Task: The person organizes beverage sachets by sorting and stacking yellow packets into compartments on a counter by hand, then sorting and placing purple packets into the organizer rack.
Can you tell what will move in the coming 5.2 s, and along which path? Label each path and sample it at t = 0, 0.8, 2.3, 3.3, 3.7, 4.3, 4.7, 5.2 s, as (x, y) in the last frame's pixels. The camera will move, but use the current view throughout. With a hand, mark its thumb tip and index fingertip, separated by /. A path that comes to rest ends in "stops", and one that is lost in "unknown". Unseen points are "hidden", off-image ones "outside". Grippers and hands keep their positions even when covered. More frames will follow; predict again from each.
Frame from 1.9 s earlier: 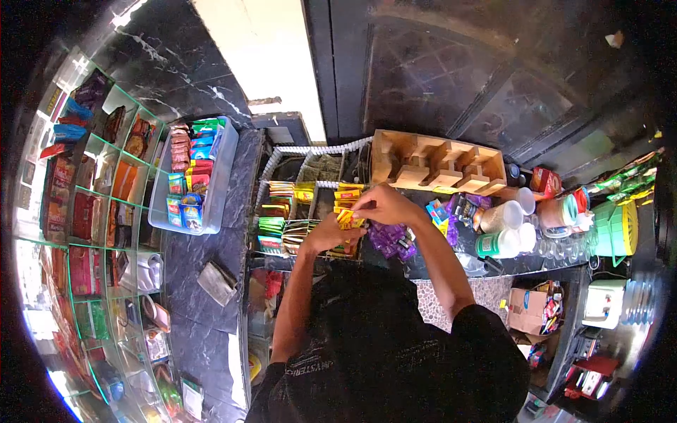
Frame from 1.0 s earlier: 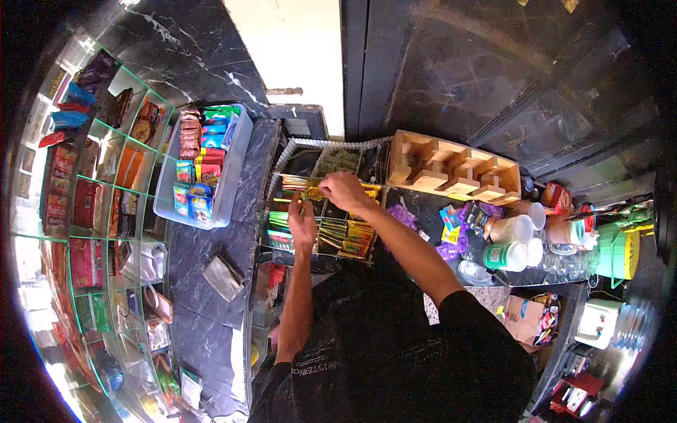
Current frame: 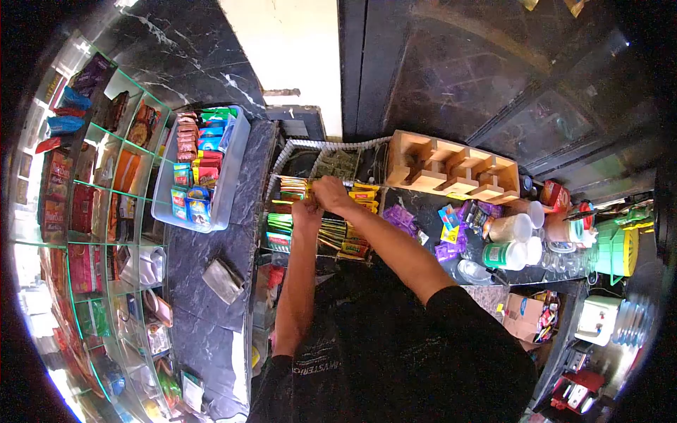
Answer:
bunch of yellow sachets: (450, 234) (450, 234) (445, 234) (393, 213) (385, 208) (382, 209) (398, 229) (365, 212)
left hand: (304, 193)/(311, 186) (302, 190)/(311, 182) (310, 198)/(313, 196) (388, 203)/(393, 199) (370, 203)/(375, 197) (372, 203)/(371, 203) (389, 226)/(387, 225) (360, 207)/(361, 191)
right hand: (318, 192)/(319, 191) (321, 189)/(321, 181) (443, 231)/(454, 228) (395, 231)/(399, 201) (415, 209)/(407, 200) (424, 196)/(431, 182) (404, 220)/(404, 215) (463, 196)/(459, 195)

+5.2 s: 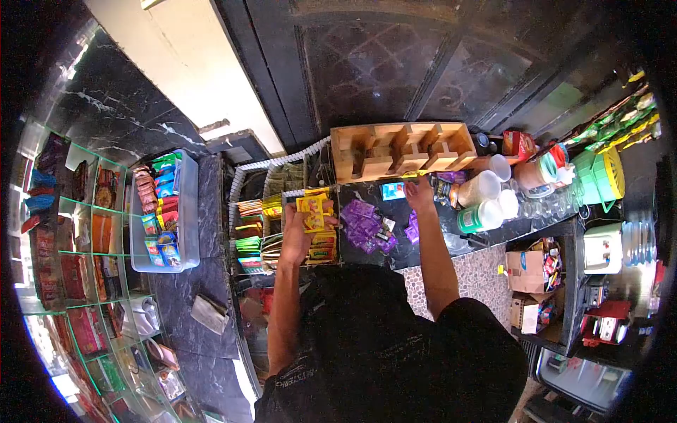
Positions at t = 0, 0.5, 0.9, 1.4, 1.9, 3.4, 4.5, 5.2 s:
bunch of yellow sachets: (311, 215) (304, 215) (307, 214) (311, 217) (329, 219) (321, 221) (316, 218) (320, 215)
yellow sachet strip: (415, 173) (414, 171) (414, 171) (410, 179) (344, 191) (332, 196) (305, 226) (312, 222)
left hand: (305, 211)/(303, 196) (301, 204)/(303, 196) (304, 204)/(305, 198) (306, 205)/(308, 201) (322, 200)/(334, 197) (316, 205)/(329, 203) (325, 213)/(320, 189) (327, 217)/(320, 194)
right hand: (417, 172)/(414, 172) (415, 166)/(409, 167) (422, 164)/(412, 166) (416, 175)/(413, 173) (348, 210)/(331, 201) (356, 182)/(353, 181) (329, 236)/(316, 195) (335, 228)/(327, 212)

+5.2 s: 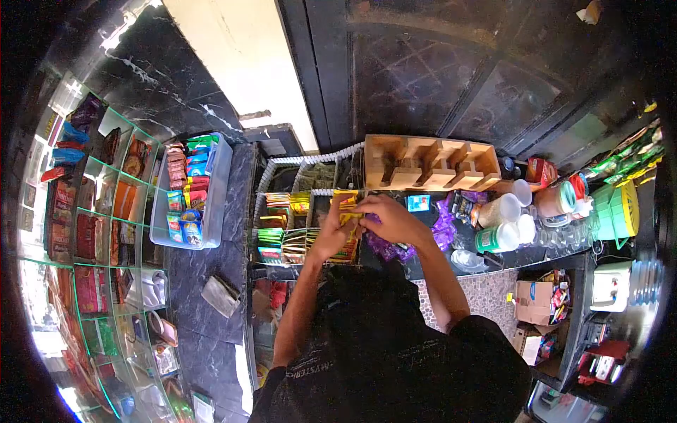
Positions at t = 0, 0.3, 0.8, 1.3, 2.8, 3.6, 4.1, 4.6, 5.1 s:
bunch of yellow sachets: (349, 213) (354, 225) (347, 231) (301, 203) (295, 204) (297, 203) stops
yellow sachet strip: (349, 211) (354, 224) (347, 230) (301, 203) (295, 204) (297, 203) hidden hidden hidden
left hand: (356, 216)/(351, 193) (363, 225)/(360, 202) (364, 243)/(362, 235) (282, 212)/(278, 204) (283, 208)/(293, 199) (282, 206)/(291, 196) (282, 210)/(289, 207) (290, 214)/(293, 215) (308, 229)/(313, 230)
right hand: (362, 228)/(356, 211) (369, 222)/(366, 218) (355, 230)/(352, 224) (309, 204)/(310, 199) (299, 209)/(302, 207) (303, 203)/(302, 190) (340, 223)/(340, 213) (385, 243)/(393, 225) (387, 247)/(389, 238)

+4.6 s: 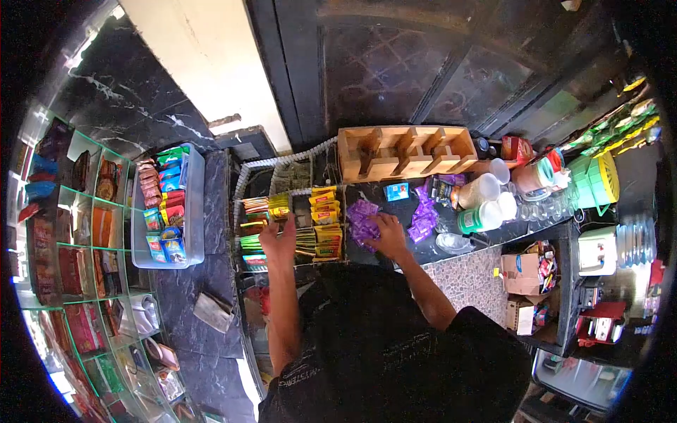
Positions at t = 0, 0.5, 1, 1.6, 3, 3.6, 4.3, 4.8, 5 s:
stack of purple sachets: (370, 226) (371, 232) (384, 233) (319, 226) (298, 215) (323, 213) (323, 209) (312, 219) (312, 216)
purple sachet strip: hidden hidden hidden hidden (362, 215) (341, 197) (341, 203) (343, 194) (339, 196)
left hand: (271, 219)/(274, 219) (291, 231)/(297, 231) (299, 231)/(304, 231) (314, 214)/(326, 213) (292, 195)/(302, 192) (333, 201)/(338, 201) (334, 207)/(336, 210) (311, 189)/(327, 197) (311, 190)/(325, 193)
right hand: (370, 236)/(376, 217) (373, 240)/(373, 230) (390, 231)/(391, 227) (341, 232)/(346, 210) (358, 222)/(363, 209) (351, 207)/(354, 202) (348, 199)/(347, 188) stops

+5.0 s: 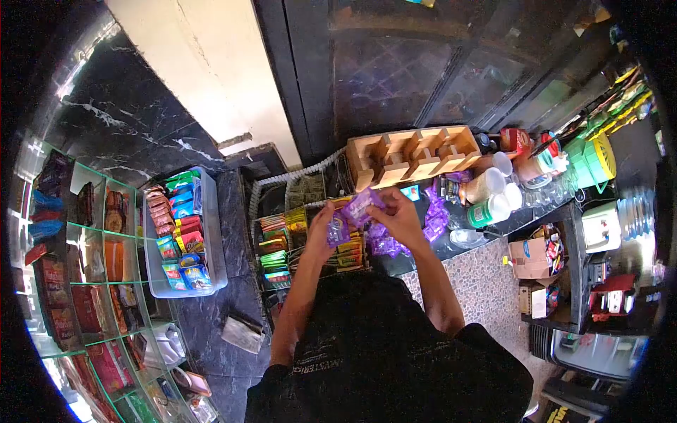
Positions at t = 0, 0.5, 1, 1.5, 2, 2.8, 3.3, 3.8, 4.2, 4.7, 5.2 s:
stack of purple sachets: (337, 229) (340, 229) (346, 231) (350, 235) (346, 233) (356, 236) (355, 235) (336, 235) (307, 208) stops
purple sachet strip: (362, 207) (360, 213) (348, 228) (350, 235) (346, 233) (356, 236) (355, 235) (337, 235) hidden hidden hidden
left hand: (334, 203)/(347, 206) (350, 213)/(351, 212) (330, 202)/(352, 203) (351, 218)/(356, 205) (353, 230)/(351, 201) (365, 243)/(365, 221) (372, 246)/(370, 239) (354, 248)/(352, 238) (298, 222)/(291, 213) (312, 219)/(318, 217) (310, 210)/(310, 214)
right hand: (371, 205)/(372, 199) (383, 199)/(382, 191) (357, 217)/(361, 208) (357, 221)/(358, 210) (349, 251)/(342, 212) (362, 235)/(357, 230) (355, 233)/(353, 227) (337, 237)/(336, 228) (318, 212)/(318, 209) (324, 208)/(324, 207) (317, 207)/(316, 203)

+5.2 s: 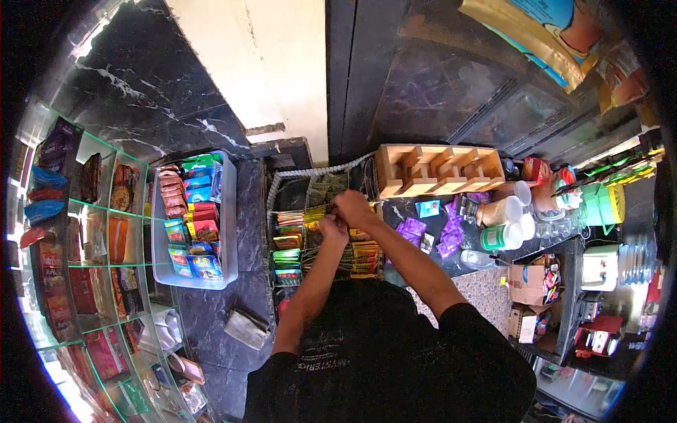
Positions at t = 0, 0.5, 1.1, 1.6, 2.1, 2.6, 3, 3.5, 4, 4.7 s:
pair of purple sachets: hidden hidden hidden (403, 241) (414, 240) (412, 231) (405, 230) (405, 236) (395, 238) (386, 238)
left hand: (332, 211)/(331, 216) (333, 214)/(335, 209) (327, 213)/(331, 211) (338, 220)/(338, 219) (368, 221)/(367, 218) (386, 227)/(389, 224) (393, 228)/(401, 227) (398, 235)/(399, 233) (399, 242)/(397, 238) (393, 232)/(395, 231)
right hand: (340, 209)/(339, 205) (341, 200)/(345, 195) (403, 219)/(407, 214) (397, 262)/(400, 241) (417, 241)/(418, 236) (428, 231)/(429, 230) (422, 234)/(427, 218) (420, 231)/(422, 217) (407, 238)/(407, 232) (408, 238)/(415, 225)

